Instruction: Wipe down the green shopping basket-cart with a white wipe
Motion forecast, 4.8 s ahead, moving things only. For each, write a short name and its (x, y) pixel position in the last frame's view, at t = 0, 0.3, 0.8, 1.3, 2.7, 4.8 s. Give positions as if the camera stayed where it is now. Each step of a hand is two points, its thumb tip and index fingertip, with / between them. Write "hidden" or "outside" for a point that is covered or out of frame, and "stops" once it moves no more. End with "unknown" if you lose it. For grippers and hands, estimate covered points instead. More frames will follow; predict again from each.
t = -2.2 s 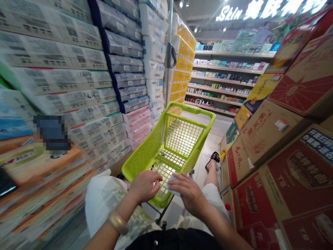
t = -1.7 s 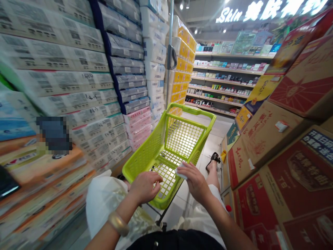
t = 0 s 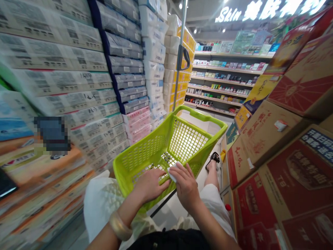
green shopping cart: (168, 154) (168, 154) (167, 154) (166, 154) (175, 156) hidden
white wipe: (173, 173) (183, 167) (174, 173) (179, 170) (185, 171) (173, 177)
left hand: (169, 179)/(167, 176) (165, 175)/(165, 183) (166, 176)/(164, 188) stops
right hand: (179, 178)/(168, 172) (186, 175)/(176, 166) (182, 177)/(171, 170) (186, 176)/(174, 170) (189, 180)/(178, 171) (182, 181)/(169, 173)

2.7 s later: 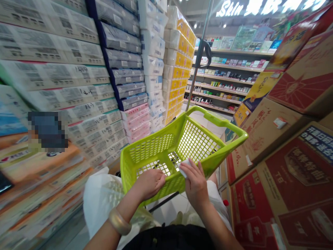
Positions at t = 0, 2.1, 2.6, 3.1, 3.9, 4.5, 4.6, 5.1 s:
white wipe: (184, 167) (172, 174) (178, 170) (187, 165) (199, 158) (198, 158) (184, 165) (187, 164)
right hand: (188, 177)/(178, 168) (181, 178)/(168, 170) (184, 176)/(172, 168) (190, 171)/(179, 163) (201, 165)/(191, 156) (201, 166)/(191, 157) (194, 170)/(182, 163) (196, 168)/(184, 161)

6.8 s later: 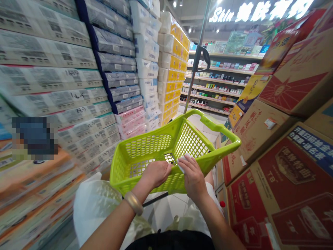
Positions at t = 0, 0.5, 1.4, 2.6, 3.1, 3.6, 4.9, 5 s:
green shopping cart: (169, 153) (174, 153) (174, 153) (172, 149) (168, 147) (168, 148) (172, 147) (171, 147)
white wipe: (182, 163) (183, 164) (186, 164) (230, 150) (215, 157) (200, 167) (210, 171) (222, 161)
left hand: (171, 165)/(168, 172) (171, 164)/(168, 169) (169, 165)/(166, 170) (158, 154)/(156, 160) (173, 149)/(177, 149) (191, 155)/(194, 154) (176, 151)/(182, 152) (175, 151)/(181, 155)
right hand: (190, 167)/(180, 161) (190, 168)/(180, 161) (194, 169)/(185, 161) (232, 154)/(224, 149) (217, 160)/(207, 154) (210, 169)/(197, 161) (216, 173)/(208, 166) (220, 170)/(213, 163)

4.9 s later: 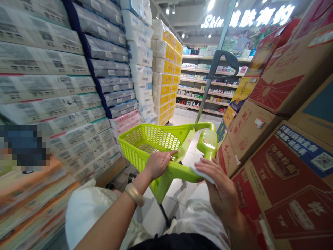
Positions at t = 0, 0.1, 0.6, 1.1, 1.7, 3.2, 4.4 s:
green shopping cart: (166, 150) (165, 150) (165, 151) (164, 151) (164, 151) (155, 153) (152, 153)
white wipe: (201, 172) (212, 161) (196, 178) (183, 181) (203, 170) (198, 174) (197, 164)
left hand: (169, 154)/(176, 154) (168, 154)/(175, 157) (177, 162)/(185, 165) (176, 164)/(185, 164) (177, 164)/(185, 166) (174, 166)/(180, 171) (157, 166)/(161, 179)
right hand: (207, 173)/(199, 168) (211, 171)/(204, 164) (201, 182)/(191, 175) (193, 186)/(182, 181) (204, 179)/(195, 173) (199, 178)/(190, 175) (198, 174)/(191, 172)

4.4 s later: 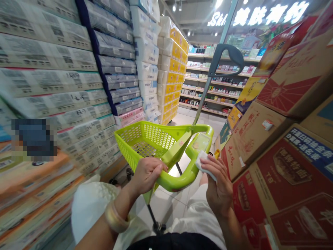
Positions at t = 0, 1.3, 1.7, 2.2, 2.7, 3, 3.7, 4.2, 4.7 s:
green shopping cart: (159, 150) (157, 149) (160, 147) (160, 144) (165, 145) stops
white wipe: (204, 163) (208, 156) (203, 154) (185, 147) (182, 146) (185, 149) (176, 169) (191, 163) (205, 156)
left hand: (163, 163)/(167, 176) (178, 195)/(175, 182) (157, 199)/(163, 177) (172, 178)/(159, 174) (175, 178)/(163, 172) (176, 180)/(164, 172) (175, 177)/(163, 170) stops
right hand: (205, 173)/(198, 171) (209, 163)/(204, 158) (206, 160)/(200, 154) (185, 149)/(177, 148) (179, 146)/(177, 152) (185, 149)/(179, 152) (190, 173)/(176, 163) (201, 170)/(189, 159) (205, 166)/(195, 154)

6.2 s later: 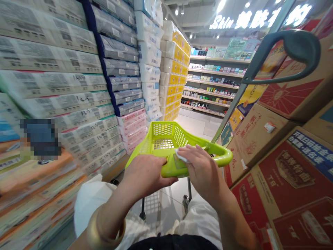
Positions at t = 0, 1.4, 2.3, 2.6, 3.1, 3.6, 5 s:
white wipe: (182, 155) (187, 151) (214, 159) (198, 166) (198, 166) (181, 158) (185, 160)
left hand: (176, 177)/(163, 171) (176, 178)/(163, 172) (174, 177)/(160, 173) (174, 177)/(161, 173) (174, 177)/(160, 173) (173, 177)/(161, 172) (174, 147)/(171, 150)
right hand: (184, 161)/(171, 156) (196, 155)/(185, 150) (214, 166)/(206, 157) (205, 175)/(196, 164) (200, 177)/(190, 166) (184, 166)/(170, 160) (194, 166)/(182, 159)

